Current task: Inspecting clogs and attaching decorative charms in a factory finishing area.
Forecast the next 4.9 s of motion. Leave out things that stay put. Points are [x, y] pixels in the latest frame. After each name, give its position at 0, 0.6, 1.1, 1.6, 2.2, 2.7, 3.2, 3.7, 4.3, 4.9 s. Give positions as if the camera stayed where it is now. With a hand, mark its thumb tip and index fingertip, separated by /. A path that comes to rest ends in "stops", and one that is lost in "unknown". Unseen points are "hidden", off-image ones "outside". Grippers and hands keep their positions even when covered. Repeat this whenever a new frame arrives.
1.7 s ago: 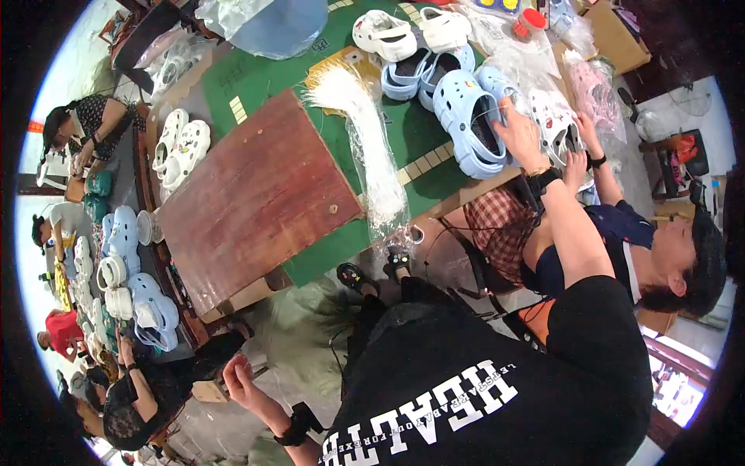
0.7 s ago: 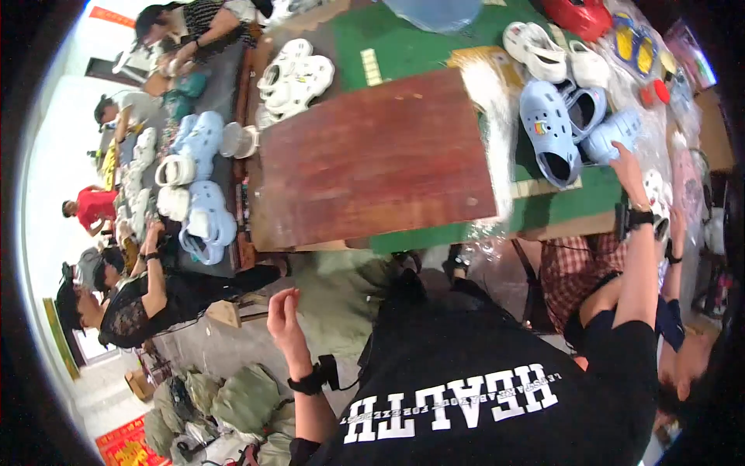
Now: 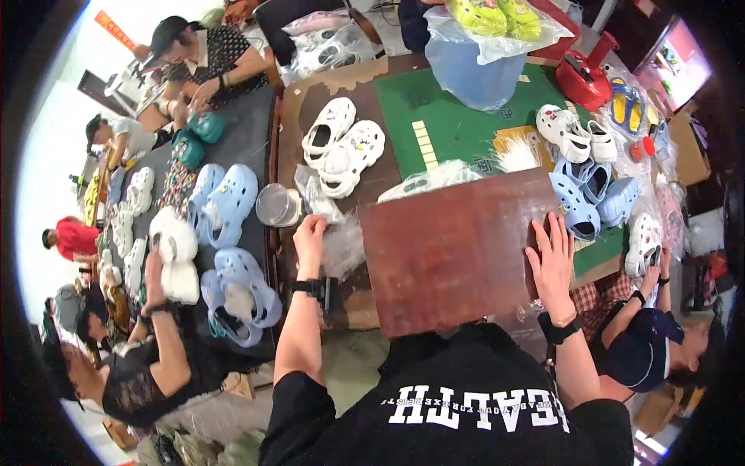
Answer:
white clog with charms (left shoe): [327, 129] [327, 133] [304, 124] [444, 231] [453, 236] [434, 245] [432, 235] [420, 231] [419, 215] hidden
white clog with charms (right shoe): [352, 157] [354, 162] [335, 141] [504, 268] [505, 272] [491, 272] [485, 265] [468, 264] [465, 263] hidden
left hand: [321, 220]/[321, 218] [334, 162]/[327, 151] [308, 137]/[297, 137] [464, 276]/[447, 271] [456, 296]/[452, 271] [441, 297]/[426, 288] [430, 306]/[415, 296] [414, 311]/[397, 303] [406, 307]/[396, 303] [368, 209]/[363, 196]
right hand: [531, 250]/[537, 223] [529, 260]/[537, 234] [524, 254]/[532, 228] [527, 260]/[533, 228] [490, 255]/[485, 225] [519, 261]/[509, 234] [546, 268]/[551, 255] [539, 233]/[540, 212] [547, 252]/[540, 258] [494, 314]/[493, 314]

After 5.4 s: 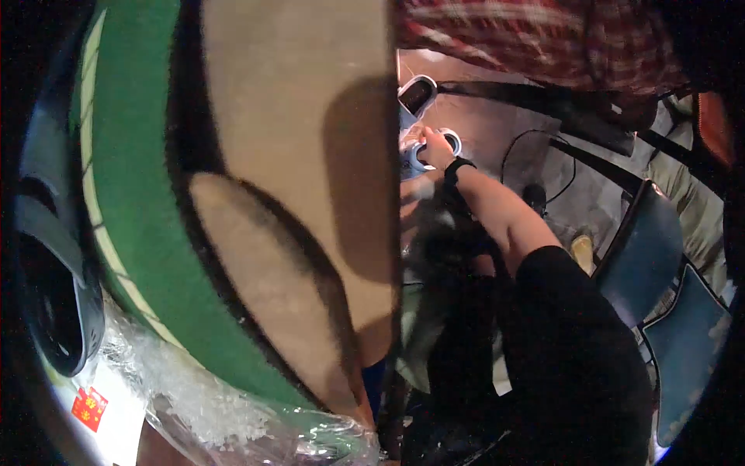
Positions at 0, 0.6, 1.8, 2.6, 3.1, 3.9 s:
light blue clog with cartoon charm (left shoe): [428, 153] [415, 157] [515, 261] hidden hidden [195, 445]
light blue clog with cartoon charm (right shoe): [413, 99] [400, 108] [498, 172] hidden hidden [214, 441]
left hand: [223, 415]/[215, 408] [215, 424]/[207, 418] outside outside outside [337, 453]/[338, 452]
right hand: [415, 156]/[417, 132] [404, 137]/[407, 110] [550, 200]/[531, 177] unknown

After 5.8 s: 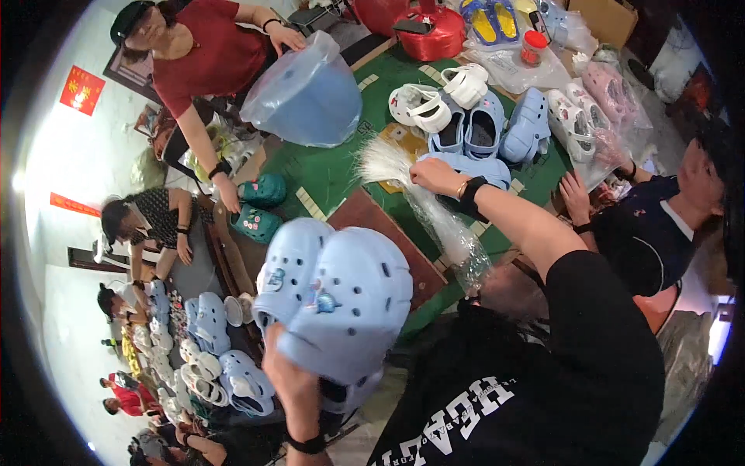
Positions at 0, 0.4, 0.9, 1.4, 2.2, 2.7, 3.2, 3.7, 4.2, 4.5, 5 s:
white clog with charms (right shoe): [347, 308] [347, 308] [347, 308] [347, 308] [347, 308] [347, 308] [347, 308] [347, 308] [347, 308] [347, 308] [331, 331]
light blue clog with cartoon charm (left shoe): [291, 280] [296, 300] [313, 304] [267, 341] [424, 381] [426, 296] [413, 277] hidden hidden hidden hidden
light blue clog with cartoon charm (right shoe): [349, 312] [369, 304] [380, 292] [335, 349] [435, 361] [442, 292] [428, 279] hidden hidden hidden hidden
thin white plastic tie: hidden [366, 178] [369, 185] [435, 149] hidden hidden hidden [373, 242] [353, 336] [338, 331] [313, 356]
left hand: [311, 346]/[296, 331] [336, 325]/[305, 307] [363, 321]/[327, 308] [302, 404]/[281, 394] [427, 373]/[420, 376] [435, 292]/[432, 291] [438, 272]/[430, 270] [374, 390]/[373, 386] [354, 365]/[338, 365] [336, 356]/[307, 356] [328, 361]/[305, 361]
right hand: [415, 179]/[415, 179] [372, 183]/[371, 183] [376, 197]/[376, 195] [449, 138]/[441, 129] [343, 239]/[336, 231] [369, 226]/[354, 205] [340, 280]/[331, 266] [373, 230]/[365, 229] [355, 324]/[347, 325] [344, 318]/[335, 318] [315, 343]/[306, 341]

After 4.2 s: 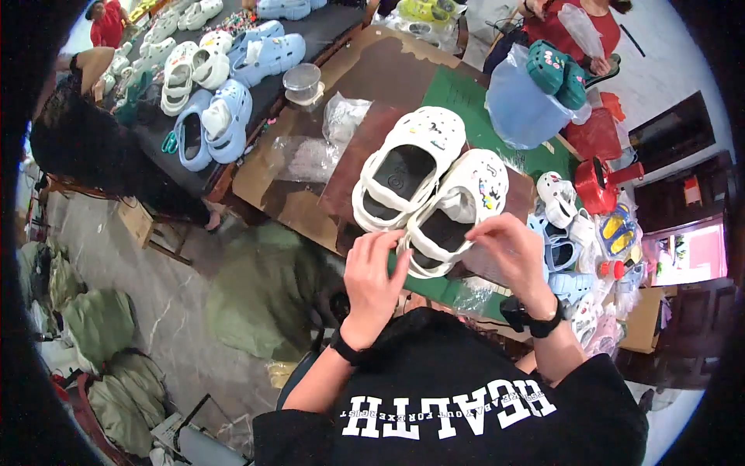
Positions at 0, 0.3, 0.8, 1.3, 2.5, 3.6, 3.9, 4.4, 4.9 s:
thin white plastic tie: [463, 239] [459, 222] [426, 206] [420, 212] [423, 214] [428, 215] stops
left hand: [404, 252]/[399, 234] [416, 229]/[416, 198] [389, 220]/[390, 195] [414, 216]/[406, 196] [407, 216]/[403, 227] [413, 219]/[419, 221] [416, 219]/[409, 230] [413, 184]/[410, 182] [405, 252]/[416, 230]
right hand: [482, 237]/[479, 229] [481, 223]/[475, 214] [483, 210]/[477, 199] [435, 240]/[422, 230] [425, 229]/[435, 213] [431, 234]/[438, 217] [429, 234]/[436, 217] [558, 206]/[558, 201] [464, 231]/[462, 225]

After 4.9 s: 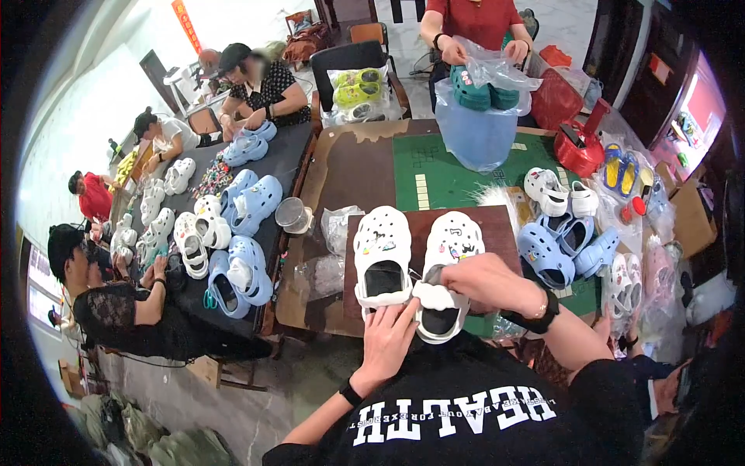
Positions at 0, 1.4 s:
white clog with charms (left shoe): [383, 259] [382, 277]
white clog with charms (right shoe): [448, 274] [439, 292]
thin white plastic tie: [419, 285] [407, 303]
left hand: [415, 324]/[415, 305] [374, 322]/[378, 320]

